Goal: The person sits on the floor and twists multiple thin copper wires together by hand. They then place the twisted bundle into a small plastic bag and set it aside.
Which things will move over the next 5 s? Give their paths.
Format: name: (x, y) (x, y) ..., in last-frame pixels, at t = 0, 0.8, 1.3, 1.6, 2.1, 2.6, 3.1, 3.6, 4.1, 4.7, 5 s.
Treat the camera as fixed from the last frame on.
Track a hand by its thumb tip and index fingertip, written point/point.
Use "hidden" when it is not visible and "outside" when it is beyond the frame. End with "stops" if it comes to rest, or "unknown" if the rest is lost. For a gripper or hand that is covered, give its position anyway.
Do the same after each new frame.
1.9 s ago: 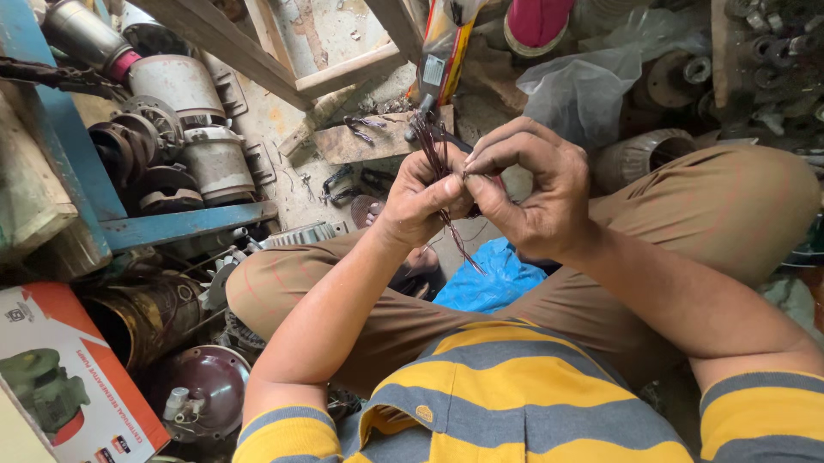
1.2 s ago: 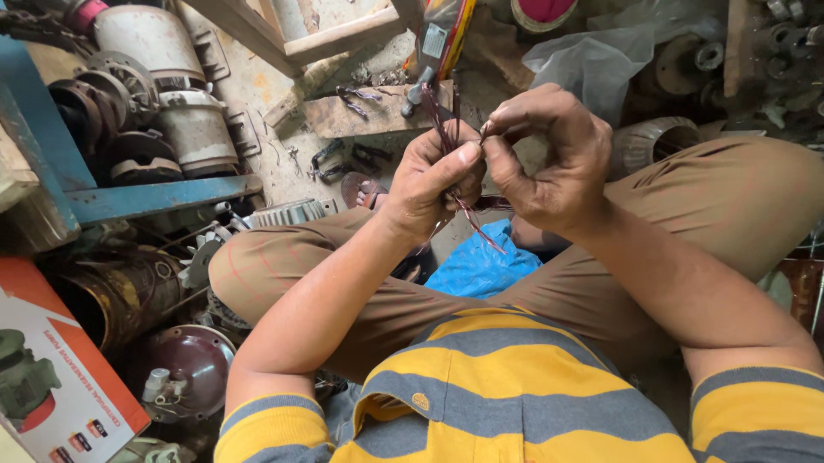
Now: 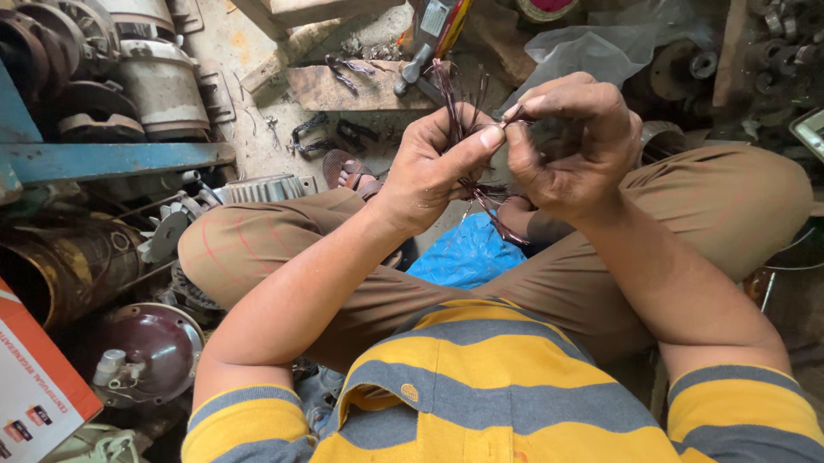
bundle of thin copper wires: (466, 154) (466, 147) (460, 137) (457, 138) (456, 134) (443, 132) (444, 145) (480, 124) (478, 114) stops
left hand: (488, 133)/(490, 138) (489, 132)/(487, 135) (489, 126)/(484, 127) (490, 126)/(487, 120) (436, 86)/(483, 109) (456, 104)/(463, 99) (459, 129)/(469, 132) (480, 98)/(486, 99) (500, 113)/(502, 104) (505, 114)/(500, 107) (500, 113)/(495, 109)
right hand: (510, 125)/(544, 104) (509, 120)/(535, 96) (506, 112)/(541, 91) (504, 104)/(529, 87) (498, 104)/(509, 78) (495, 104)/(517, 91) (523, 147)/(527, 99) (517, 116)/(546, 73) (519, 120)/(556, 70) (519, 122)/(545, 77) (519, 120)/(557, 72)

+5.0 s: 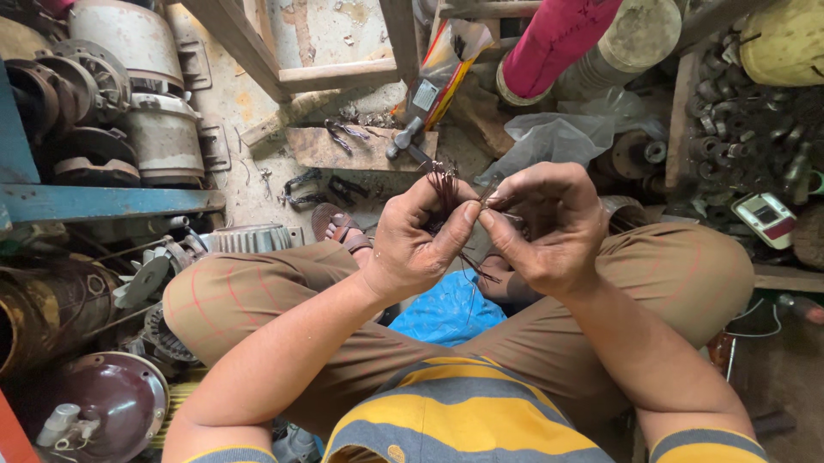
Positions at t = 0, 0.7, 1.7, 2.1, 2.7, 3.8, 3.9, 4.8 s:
bundle of thin copper wires: (453, 212) (445, 228) (444, 205) (452, 206) (464, 155) (441, 230) (439, 233) (424, 222)
left hand: (474, 213)/(470, 208) (446, 205)/(461, 206) (454, 191)/(464, 185) (464, 197)/(465, 189) (478, 172)/(471, 164) (460, 225)/(459, 219) (456, 229)/(454, 226) (425, 200)/(414, 203)
right hand: (490, 219)/(523, 184) (464, 222)/(488, 178) (471, 206)/(507, 160) (483, 202)/(527, 154) (508, 157)/(547, 128) (467, 215)/(497, 172) (467, 218)/(485, 169) (461, 222)/(471, 178)

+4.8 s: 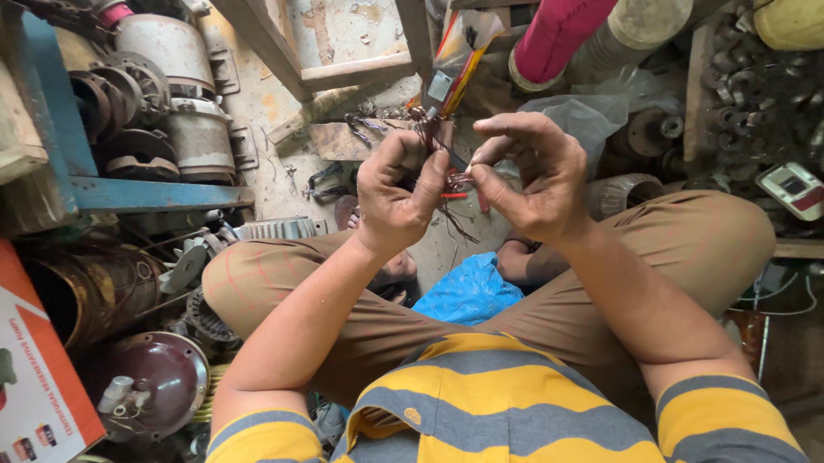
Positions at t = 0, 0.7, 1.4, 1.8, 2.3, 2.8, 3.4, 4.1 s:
bundle of thin copper wires: (442, 176) (455, 180) (456, 186) (455, 194) stops
left hand: (442, 156)/(432, 161) (459, 165)/(443, 171) (463, 176)/(449, 177) (461, 181)/(450, 178) (461, 185)/(451, 178) (462, 187)/(454, 179) stops
right hand: (477, 175)/(484, 129) (480, 176)/(500, 134) (476, 185)/(504, 146) (474, 189)/(486, 140) (473, 190)/(486, 151) (474, 191)/(487, 143) (475, 191)/(485, 144) (476, 174)/(500, 157)

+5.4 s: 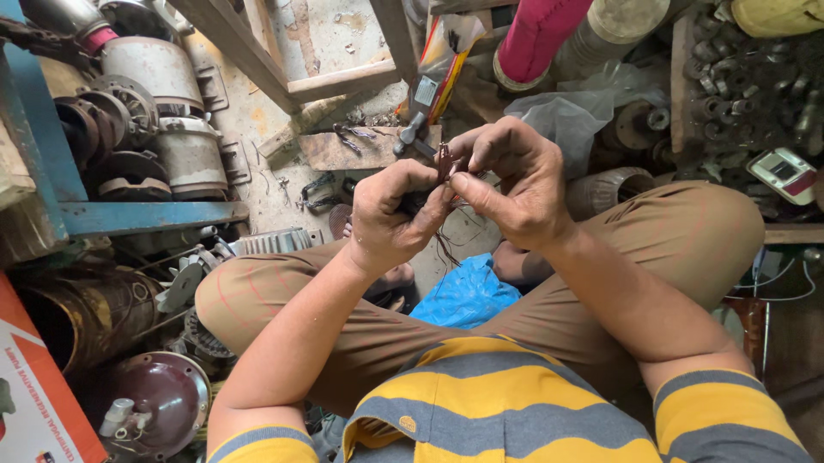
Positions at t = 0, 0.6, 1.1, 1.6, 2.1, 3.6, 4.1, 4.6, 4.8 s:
left hand: (450, 188)/(438, 184) (453, 199)/(447, 193) (451, 192)/(453, 166) (449, 189)/(455, 166) (455, 188)/(456, 165) (458, 190)/(463, 167) (455, 188)/(456, 170) (449, 196)/(430, 174) (445, 196)/(440, 181)
right hand: (463, 180)/(480, 165) (467, 179)/(463, 128) (477, 179)/(483, 150) (474, 177)/(490, 163) (478, 178)/(484, 152) (482, 179)/(497, 158) (471, 178)/(497, 158) (467, 183)/(496, 160) (465, 181)/(494, 156)

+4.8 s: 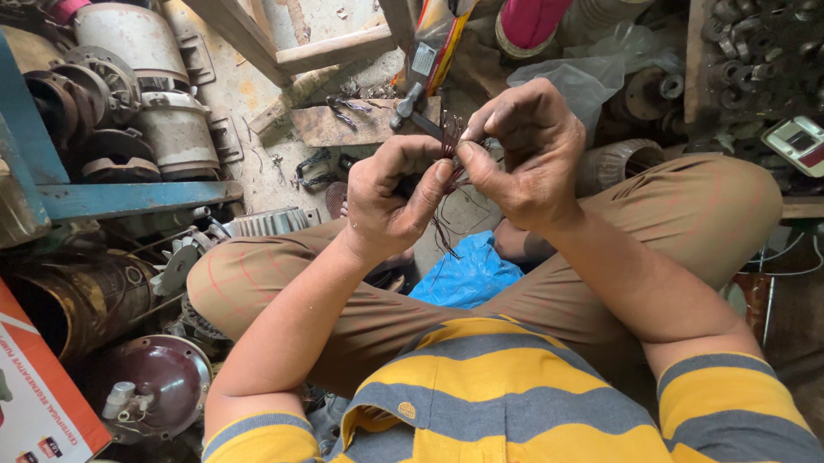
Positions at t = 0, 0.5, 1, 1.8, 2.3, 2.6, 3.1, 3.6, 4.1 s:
bundle of thin copper wires: (447, 177) (445, 178) (444, 187) (442, 193) (447, 190) (450, 182) (455, 179) stops
left hand: (446, 167)/(440, 150) (444, 167)/(438, 155) (438, 181)/(439, 163) (439, 183)/(437, 168) (448, 183)/(443, 163) (449, 175)/(446, 156) (453, 175)/(452, 155) stops
right hand: (467, 150)/(499, 122) (463, 151)/(493, 109) (466, 170)/(466, 137) (462, 186)/(481, 155) (467, 175)/(490, 159) (471, 162)/(504, 153) (473, 156)/(497, 140) (480, 157)/(487, 122) (480, 159)/(498, 119)

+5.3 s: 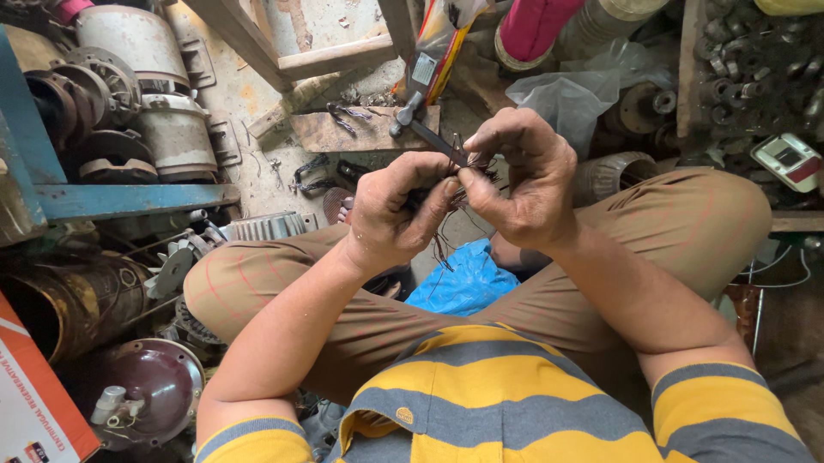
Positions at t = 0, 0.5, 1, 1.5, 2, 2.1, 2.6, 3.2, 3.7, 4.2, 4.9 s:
bundle of thin copper wires: (457, 193) (455, 193) (465, 172) (462, 161) (458, 166) (460, 166) (457, 166) (455, 189) (455, 191) (455, 195) (455, 179)
left hand: (453, 187)/(450, 169) (453, 177)/(456, 154) (471, 166)/(481, 131) (465, 150)/(466, 126) (462, 161)/(464, 144) (461, 159)/(466, 143) (465, 158)/(465, 142) (461, 173)/(465, 153) (458, 184)/(458, 167) (464, 193)/(464, 174) (467, 179)/(460, 154)
right hand: (466, 176)/(478, 142) (478, 165)/(492, 157) (493, 147)/(511, 138) (486, 135)/(504, 126) (480, 135)/(498, 128) (480, 135)/(500, 127) (481, 135)/(482, 113) (483, 142)/(487, 131) (482, 154)/(487, 119) (480, 162)/(458, 123) (485, 164)/(532, 113)

